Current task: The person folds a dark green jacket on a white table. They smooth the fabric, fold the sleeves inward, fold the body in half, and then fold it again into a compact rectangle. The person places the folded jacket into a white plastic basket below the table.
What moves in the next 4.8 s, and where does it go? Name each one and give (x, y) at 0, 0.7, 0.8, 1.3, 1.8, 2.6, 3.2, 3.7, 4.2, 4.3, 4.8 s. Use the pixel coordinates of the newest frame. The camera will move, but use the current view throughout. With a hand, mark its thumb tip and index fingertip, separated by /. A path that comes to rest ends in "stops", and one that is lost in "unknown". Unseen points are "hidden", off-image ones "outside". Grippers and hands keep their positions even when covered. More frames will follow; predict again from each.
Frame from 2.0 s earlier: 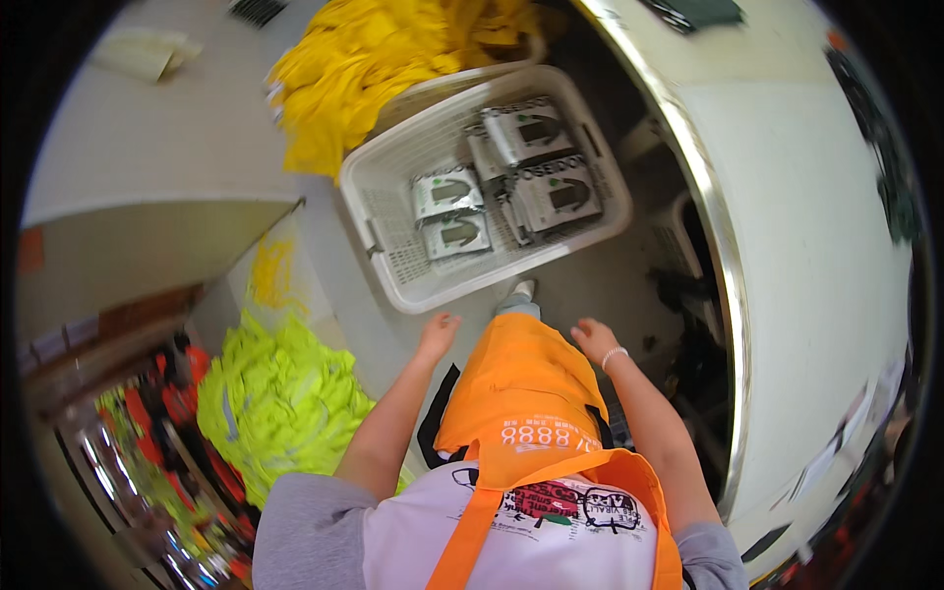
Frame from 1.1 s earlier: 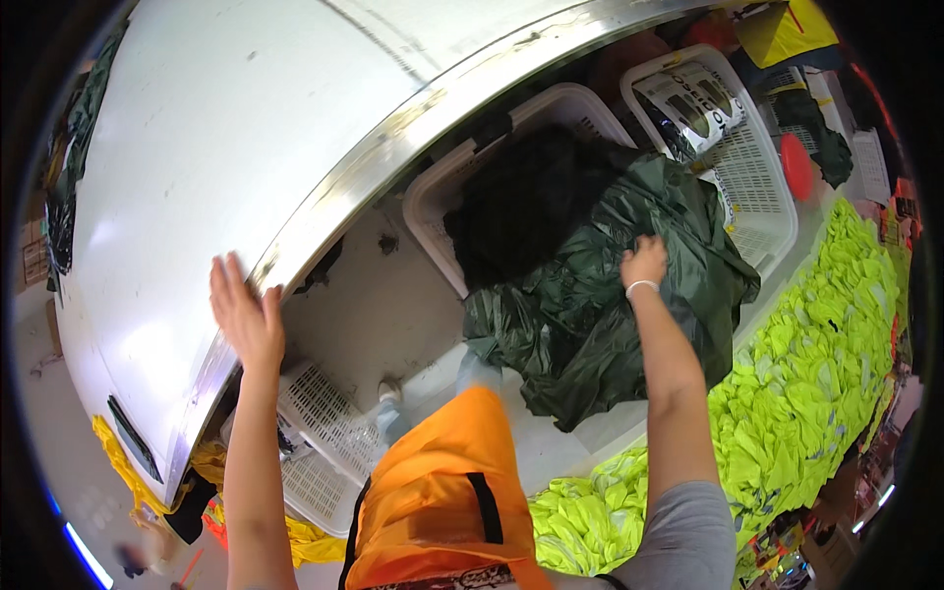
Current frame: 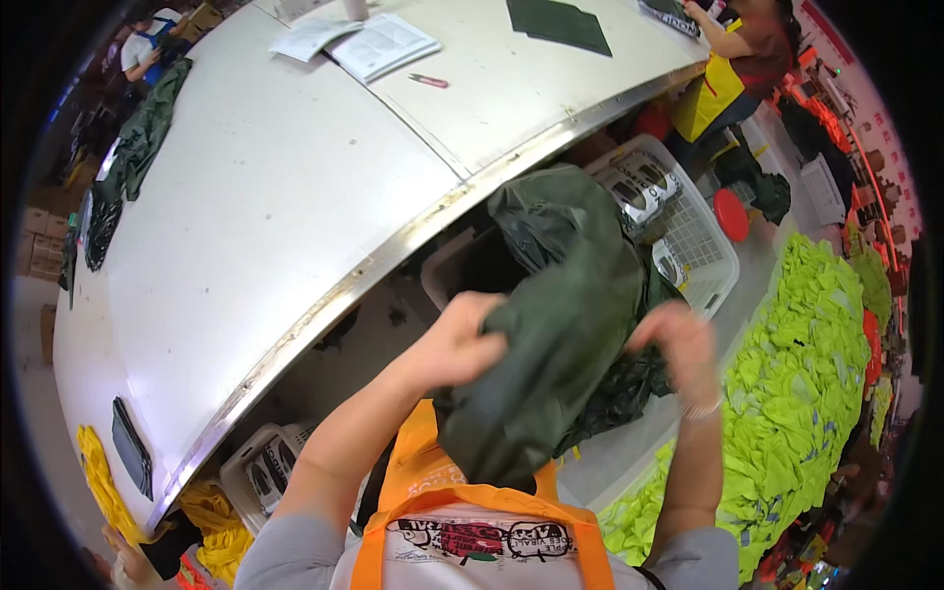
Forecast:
dark green jacket: (553, 332) (263, 339) (209, 319) (206, 420) (130, 381) (191, 470) (102, 507) (199, 289) (238, 293) (219, 289) (227, 310)
left hand: (521, 350)/(531, 341) (239, 497)/(241, 474) (249, 494)/(249, 462) (147, 370)/(128, 353) (107, 374)/(99, 365) (202, 528)/(185, 505) unknown
right hand: (653, 328)/(636, 331) (230, 314)/(213, 278) (151, 384)/(134, 364) (234, 387)/(196, 371) (155, 214)/(109, 138) (273, 377)/(276, 366) unknown

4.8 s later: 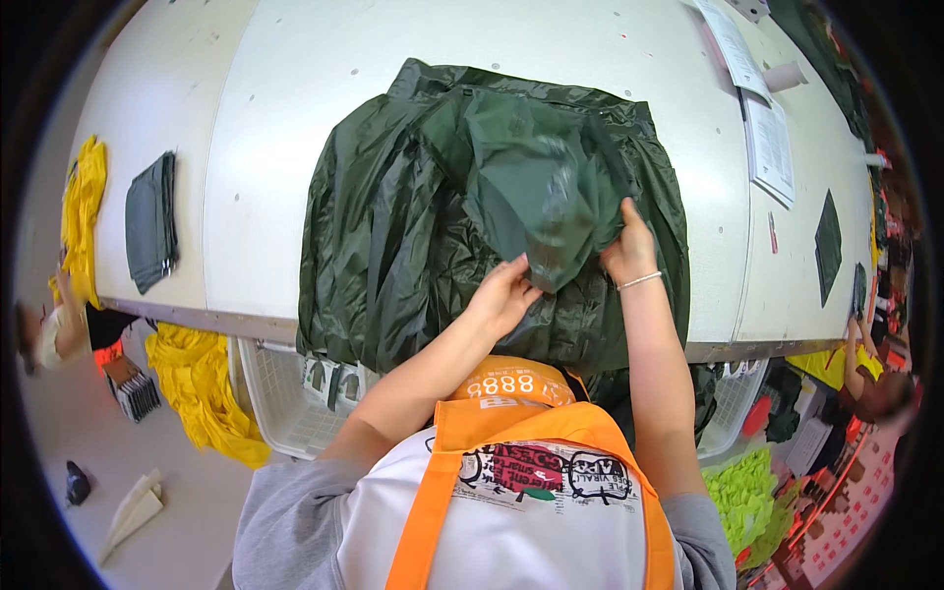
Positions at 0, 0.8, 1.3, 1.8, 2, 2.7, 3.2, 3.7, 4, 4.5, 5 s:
dark green jacket: (494, 229) (478, 229) (502, 229) (495, 228) (494, 224) (496, 229) (499, 230) (494, 231) (492, 229) (501, 225) (514, 231)
pink thread snips: (773, 232) (773, 232) (773, 232) (773, 232) (773, 232) (773, 232) (773, 232) (773, 232) (773, 232) (773, 232) (780, 254)
left hand: (521, 256)/(534, 253) (535, 259)/(534, 223) (431, 166)/(427, 162) (524, 218)/(520, 206) (523, 220)/(522, 205) (431, 161)/(407, 141) (413, 149)/(405, 138) (522, 237)/(527, 197) unknown
right hand: (627, 200)/(605, 196) (512, 209)/(508, 207) (593, 226)/(595, 214) (613, 177)/(615, 192) (616, 168)/(621, 181) (512, 271)/(519, 251) (510, 305)/(513, 283) (533, 173)/(538, 155) (518, 134)/(516, 128) (520, 115)/(521, 117) (771, 256)/(777, 249)

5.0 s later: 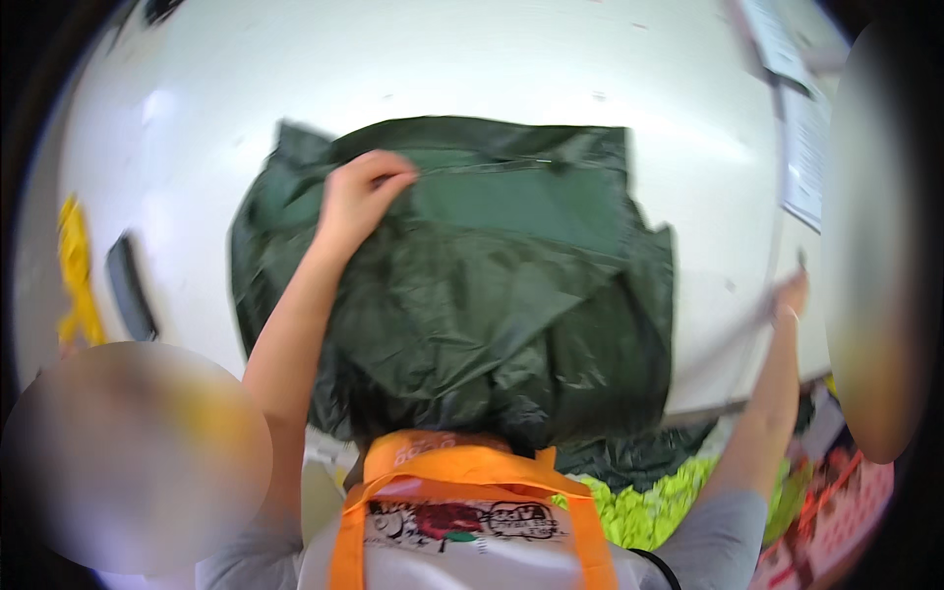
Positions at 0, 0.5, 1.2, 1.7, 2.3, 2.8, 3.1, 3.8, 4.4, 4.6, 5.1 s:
dark green jacket: (465, 280) (446, 287) (444, 287) (449, 282) (443, 277) (437, 285) (431, 285) (416, 287) (468, 288) stops
pink thread snips: (802, 267) (524, 153) (412, 179) (729, 208) (516, 152) (425, 184) (411, 176) (636, 183) (640, 176) (620, 172) (610, 163)
left hand: (405, 179)/(403, 174) (401, 171)/(402, 171) (406, 166)/(404, 162) (351, 481)/(334, 474) (419, 185)/(416, 170) (401, 176)/(400, 173) (397, 169)/(394, 165) (396, 417)/(373, 410) (582, 160)/(575, 150) (581, 155)/(578, 147) (576, 149)/(580, 141)
right hand: (791, 269)/(799, 260) (553, 161)/(549, 143) (436, 180)/(443, 172) (728, 206)/(731, 201) (532, 159)/(533, 141) (443, 190)/(449, 173) (430, 183)/(437, 168) (635, 177)/(648, 181) (617, 177)/(635, 162) (610, 177)/(621, 163) (598, 165)/(606, 151)

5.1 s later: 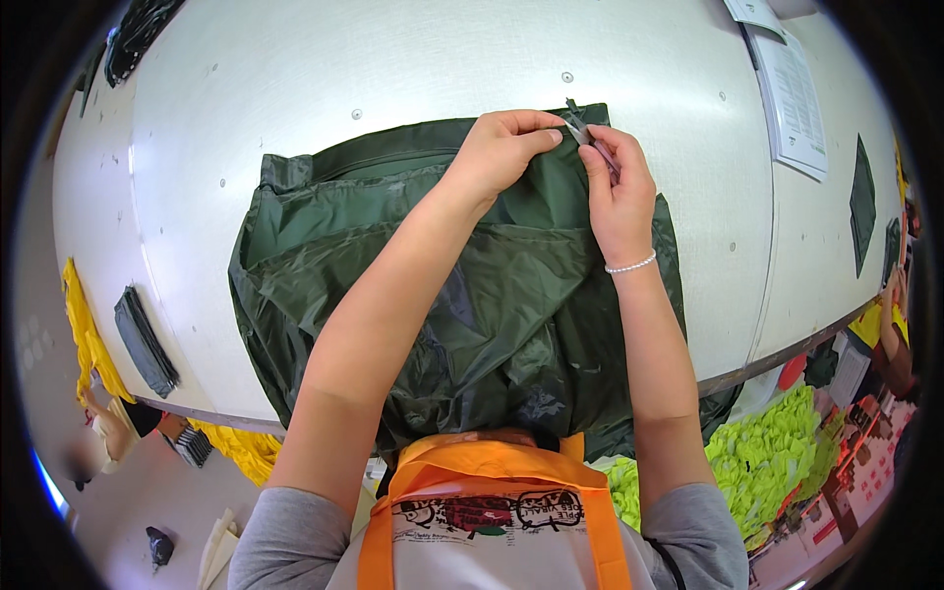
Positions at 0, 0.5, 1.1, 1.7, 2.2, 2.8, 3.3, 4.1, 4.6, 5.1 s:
dark green jacket: (468, 283) (466, 285) (430, 292) (405, 292) (389, 303) (394, 303) (397, 304) (421, 290) (422, 306) (431, 305)
pink thread snips: (593, 145) (581, 134) (621, 151) (249, 227) (206, 238) (205, 248) (195, 251) (716, 191) (718, 230) (718, 230)
left hand: (560, 135)/(564, 126) (559, 134)/(566, 127) (272, 185)/(257, 189) (250, 198)/(250, 186) (249, 214)/(250, 204) (254, 217)/(249, 205) (253, 216)/(249, 205) (263, 288)/(263, 279) (280, 262)/(277, 251) (438, 276)/(442, 241)
right hand: (584, 149)/(591, 133) (583, 147)/(586, 136) (607, 147)/(621, 136) (312, 193)/(332, 183) (269, 198)/(288, 185) (269, 204)/(287, 192) (258, 209)/(275, 197) (712, 182)/(724, 180) (583, 233)/(589, 217) (470, 342)/(458, 297)

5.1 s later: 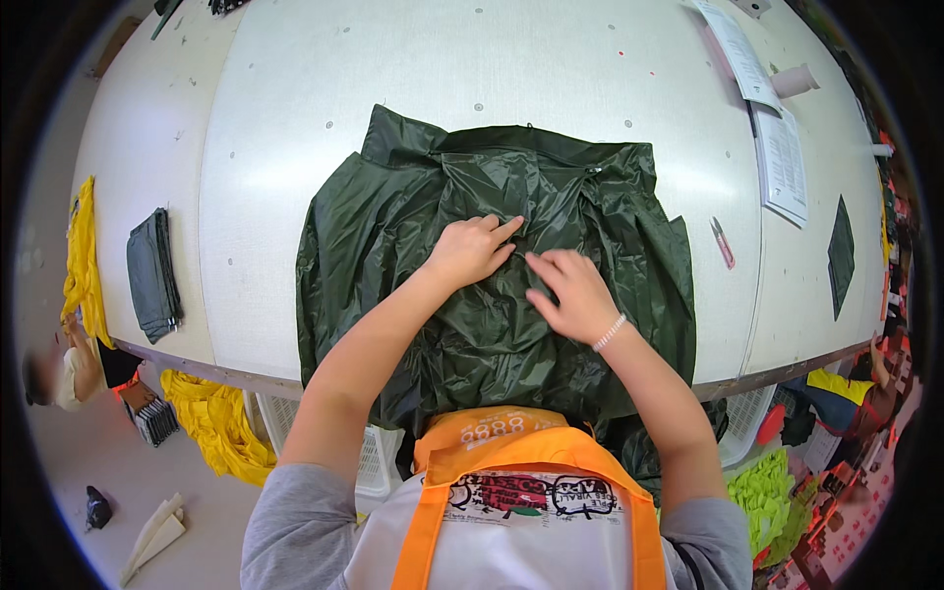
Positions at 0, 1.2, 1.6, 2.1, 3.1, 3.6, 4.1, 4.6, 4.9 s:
left hand: (510, 249)/(521, 220) (501, 299)/(507, 263) (494, 254)/(496, 239) (488, 252)/(491, 239) (495, 223)/(500, 200) (494, 177)/(490, 167) (484, 139)/(483, 130) (469, 139)/(478, 131) (462, 140)/(460, 129)
right hand: (532, 305)/(530, 263) (508, 164)/(492, 152) (513, 264)/(516, 249) (513, 243)/(517, 230) (513, 195)/(523, 190) (517, 177)/(523, 170) (515, 197)/(519, 178) (519, 158)/(533, 164) (523, 153)/(542, 157)

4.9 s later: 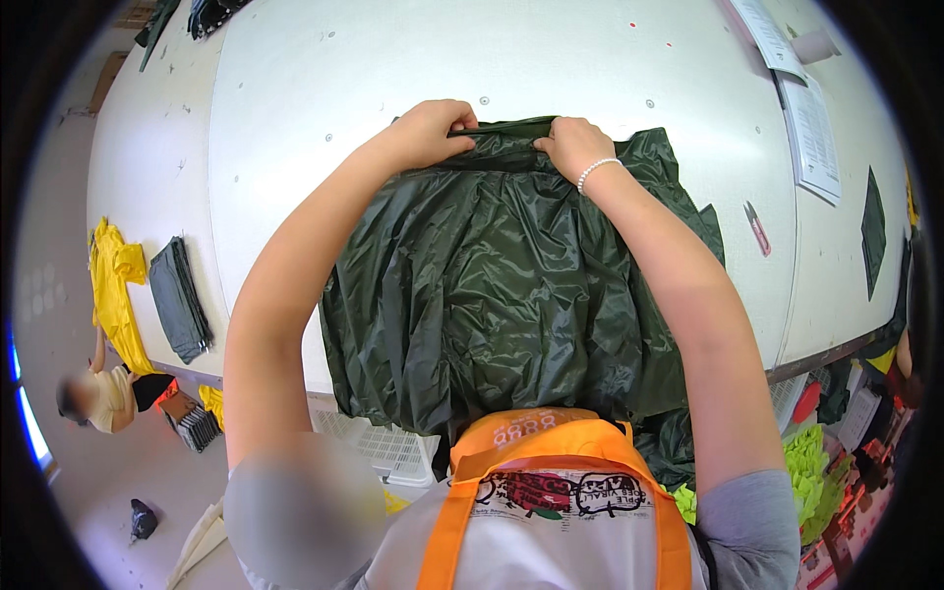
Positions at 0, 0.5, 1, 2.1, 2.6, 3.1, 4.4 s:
dark green jacket: (516, 273) (517, 271) (511, 272) (541, 273) (555, 269) (558, 265) (510, 347)
pink thread snips: (757, 229) (757, 229) (757, 229) (757, 229) (757, 229) (757, 229) (466, 272)
left hand: (471, 138)/(468, 127) (469, 127)/(455, 123) (438, 127)/(437, 121) (595, 186)/(587, 144) (631, 174)/(617, 148) (596, 135)/(587, 141) (430, 250)/(427, 234)
right hand: (539, 145)/(561, 146) (527, 151)/(483, 124) (527, 162)/(482, 132) (600, 156)/(597, 131) (656, 163)/(657, 141) (645, 154)/(651, 152) (453, 256)/(460, 219)

